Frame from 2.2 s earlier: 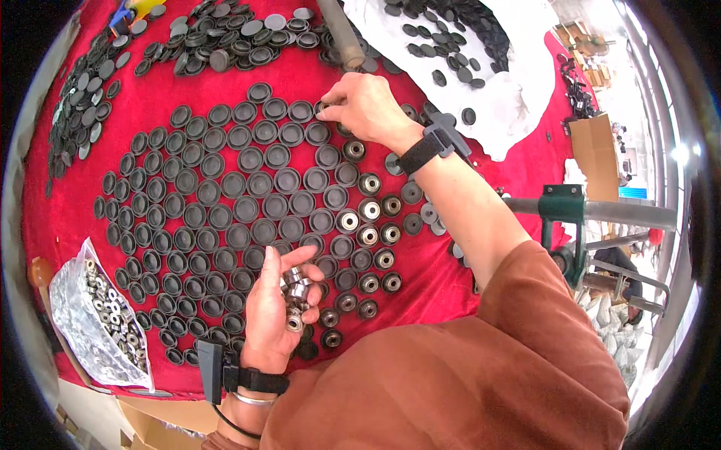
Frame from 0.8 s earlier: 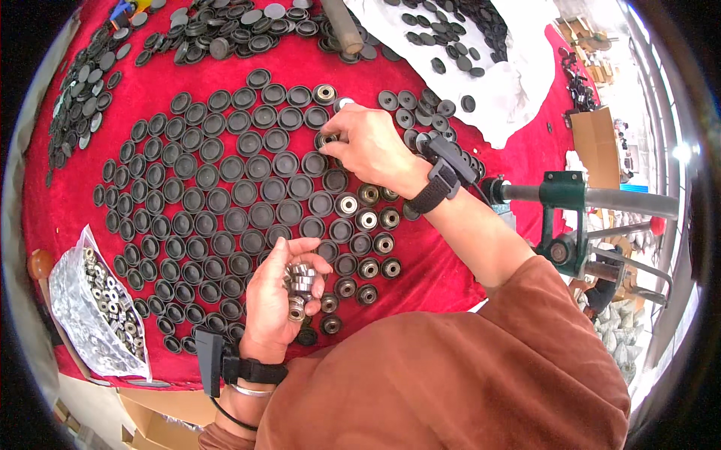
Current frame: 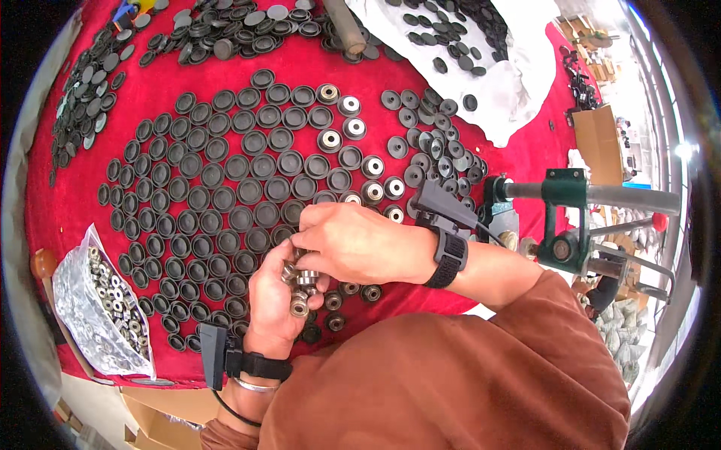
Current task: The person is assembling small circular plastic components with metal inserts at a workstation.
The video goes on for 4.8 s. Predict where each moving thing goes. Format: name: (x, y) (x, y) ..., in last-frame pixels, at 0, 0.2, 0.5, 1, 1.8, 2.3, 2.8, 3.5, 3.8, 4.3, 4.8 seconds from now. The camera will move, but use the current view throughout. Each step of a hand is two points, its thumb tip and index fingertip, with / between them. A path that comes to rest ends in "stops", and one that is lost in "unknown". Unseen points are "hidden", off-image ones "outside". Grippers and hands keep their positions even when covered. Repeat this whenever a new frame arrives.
handful of metal bearings: (301, 287) (302, 281) (302, 283) (282, 262) (296, 277) (297, 274) (292, 267) (290, 267) (290, 266) (288, 275) (288, 274)
metal bearing: hidden (302, 230) (320, 113) stops
metal bearing: hidden hidden hidden hidden hidden hidden hidden hidden hidden (299, 249) (312, 164)
left hand: (281, 241)/(306, 245) (285, 236)/(318, 235) (282, 237)/(320, 229) (261, 227)/(299, 213) (286, 238)/(309, 237) (279, 242)/(316, 233) (273, 239)/(306, 223) (272, 241)/(299, 224) (274, 240)/(302, 224) (270, 244)/(295, 229) (271, 245)/(303, 228)
right hand: (317, 263)/(312, 251) (313, 241)/(312, 229) (326, 117)/(325, 106) (312, 141)/(313, 135) (336, 284)/(330, 270) (354, 163)/(356, 150) (335, 223)/(332, 203) (333, 263)/(315, 237) (346, 187)/(348, 182) (314, 253)/(309, 241) (321, 168)/(320, 151)

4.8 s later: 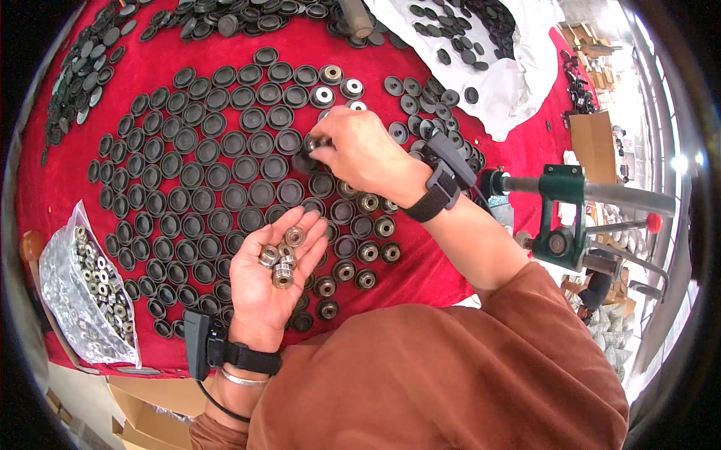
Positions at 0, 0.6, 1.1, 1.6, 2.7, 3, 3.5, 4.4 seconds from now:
handful of metal bearings: (282, 258) (281, 256) (275, 251) (278, 269) (277, 275) (287, 281) (274, 277) (287, 291)
metal bearing: hidden hidden hidden (315, 171) (301, 158) stops
metal bearing: hidden hidden hidden hidden hidden (308, 243) (312, 179) (318, 180)
left hand: (265, 227)/(299, 210) (262, 227)/(297, 209) (255, 221)/(287, 201) (261, 230)/(298, 213) (263, 237)/(289, 226) (278, 244)/(310, 231) (264, 243)/(298, 222) (270, 267)/(298, 259)
right hand: (320, 150)/(320, 133) (319, 144)/(321, 130) (314, 152)/(317, 140) (321, 182)/(325, 177) (306, 270)/(287, 258) (319, 249)/(313, 237) (318, 193)/(318, 178) (323, 222)/(321, 202)

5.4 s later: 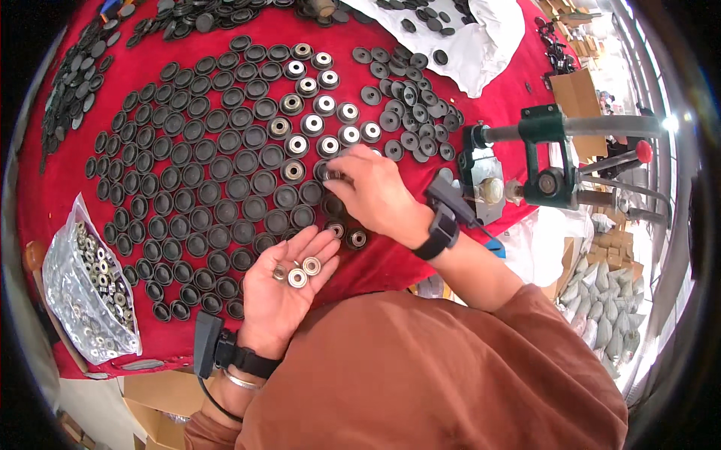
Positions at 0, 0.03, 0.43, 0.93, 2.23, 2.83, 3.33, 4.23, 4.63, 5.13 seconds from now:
metal bearing: hidden hidden hidden hidden hidden (329, 232) (331, 206) hidden hidden hidden
metal bearing: hidden hidden hidden hidden hidden (281, 286) (278, 277) (312, 192) (310, 193) (307, 194)
left hand: (280, 242)/(315, 228) (281, 241)/(316, 227) (273, 233)/(307, 215) (292, 244)/(302, 230) (277, 238)/(314, 233) (275, 249)/(309, 236) (267, 240)/(305, 230) (254, 248)/(309, 242) (189, 277)/(222, 262) (103, 249)/(77, 252)
right hand: (331, 192)/(333, 180) (334, 183)/(335, 171) (335, 190)/(330, 177) (314, 272)/(304, 265) (348, 195)/(341, 183) (334, 244)/(335, 235) (338, 220)/(339, 215) (323, 196)/(325, 196) (328, 208)/(322, 202) (318, 213)/(315, 198)

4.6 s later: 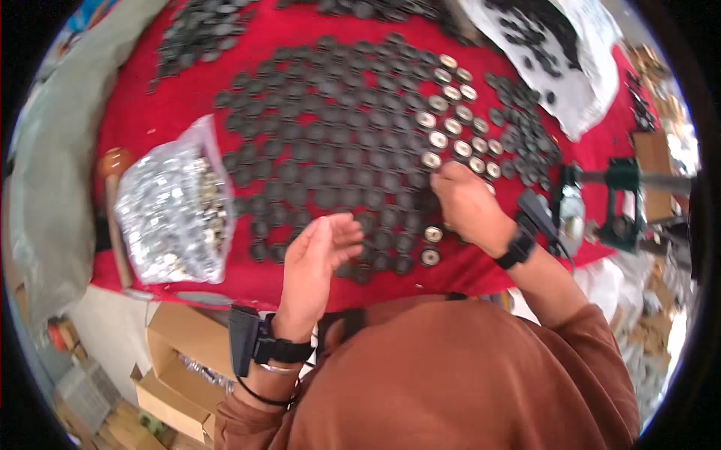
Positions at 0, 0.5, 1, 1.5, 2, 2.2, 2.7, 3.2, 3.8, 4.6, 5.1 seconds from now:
handful of metal bearings: hidden hidden hidden hidden (240, 194) (273, 202) (324, 261) (352, 283) (358, 276) (367, 279) (365, 276)
metal bearing: hidden hidden hidden hidden hidden (285, 241) (365, 220) (425, 204) stops
metal bearing: hidden hidden hidden hidden hidden hidden hidden hidden hidden (392, 252) (416, 178)
left hand: (317, 219)/(348, 217) (209, 176)/(175, 171) (226, 161)/(208, 145) (239, 149)/(230, 133) (228, 162)/(240, 169) (255, 171)/(273, 160) (313, 226)/(334, 223) (346, 248)/(364, 250) (352, 241)/(371, 242) (362, 239)/(382, 237) (356, 240)/(380, 237)
right hand: (446, 200)/(442, 194) (442, 200)/(443, 187) (433, 230)/(440, 225) (430, 241)/(436, 230) (394, 225)/(391, 210) (311, 237)/(318, 219) (417, 258)/(412, 245) (423, 211)/(424, 193) (424, 209)/(428, 201) (399, 261)/(399, 247) (416, 184)/(420, 176)

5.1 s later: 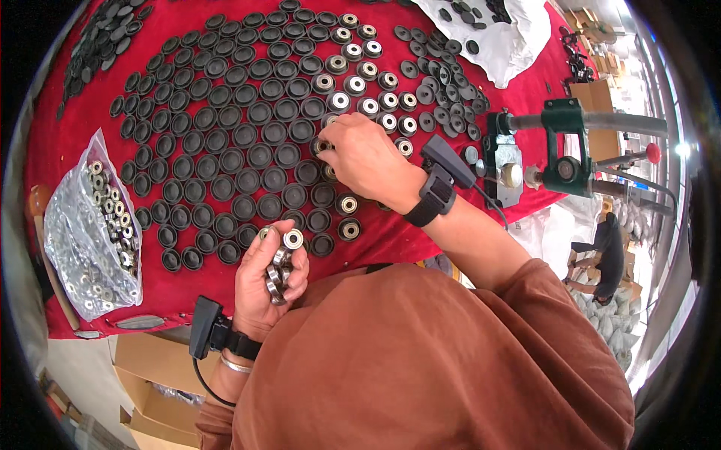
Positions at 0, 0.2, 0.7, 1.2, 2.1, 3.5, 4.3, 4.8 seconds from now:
handful of metal bearings: (282, 265) (284, 263) (292, 275) (291, 274) (273, 287) hidden (302, 315) (292, 313)
metal bearing: hidden hidden (303, 249) (301, 243) (302, 173) stops
metal bearing: hidden hidden hidden hidden (258, 207) (323, 193) (322, 202) (322, 202)
metal bearing: hidden hidden hidden hidden hidden hidden (313, 283) (319, 220)
left hand: (264, 227)/(290, 219) (269, 224)/(294, 218) (284, 232)/(307, 230) (294, 239)/(310, 228) (267, 246)/(290, 237) unknown
right hand: (325, 153)/(328, 143) (327, 154)/(332, 145) (310, 249)/(304, 231) (313, 250)/(296, 230) (316, 183)/(313, 176) (325, 205)/(328, 194) (328, 289)/(312, 281) (327, 230)/(326, 220)

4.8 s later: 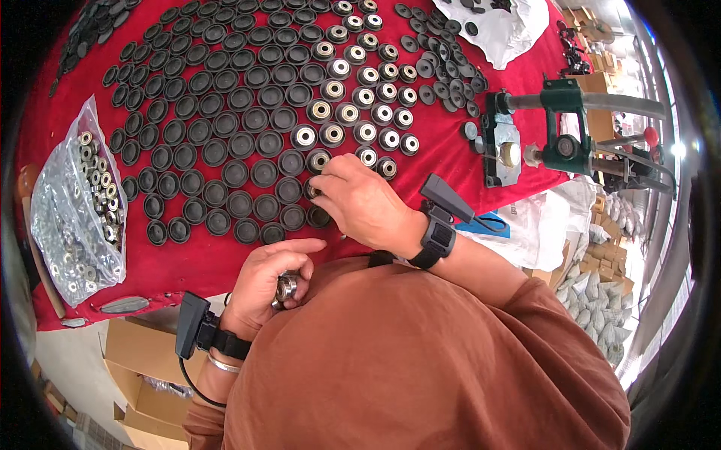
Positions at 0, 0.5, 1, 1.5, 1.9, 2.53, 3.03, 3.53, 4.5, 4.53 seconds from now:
handful of metal bearings: (285, 289) (276, 269) (282, 286) (273, 288) (267, 285) (248, 311) (222, 292) (223, 265) (212, 270) (213, 270)
metal bearing: hidden (280, 268) (328, 250) (316, 218) (313, 216) (318, 219) stops
metal bearing: hidden hidden hidden hidden hidden (269, 297) (294, 217) stops
left hand: (300, 258)/(319, 246) (263, 218)/(293, 237) (273, 239)/(295, 265) (262, 246)/(284, 268) (249, 242)/(275, 259) (247, 262)/(274, 282) (222, 243)/(243, 263) (214, 227)/(237, 242) (199, 232)/(220, 242) (199, 232)/(221, 243)
right hand: (322, 200)/(321, 189) (301, 275)/(298, 262) (331, 257)/(323, 240) (319, 230)/(319, 216) (317, 228)/(318, 215) (278, 298)/(279, 287) (293, 226)/(299, 218) (232, 304)/(235, 292) (272, 252)/(267, 236) (257, 264)/(255, 251)

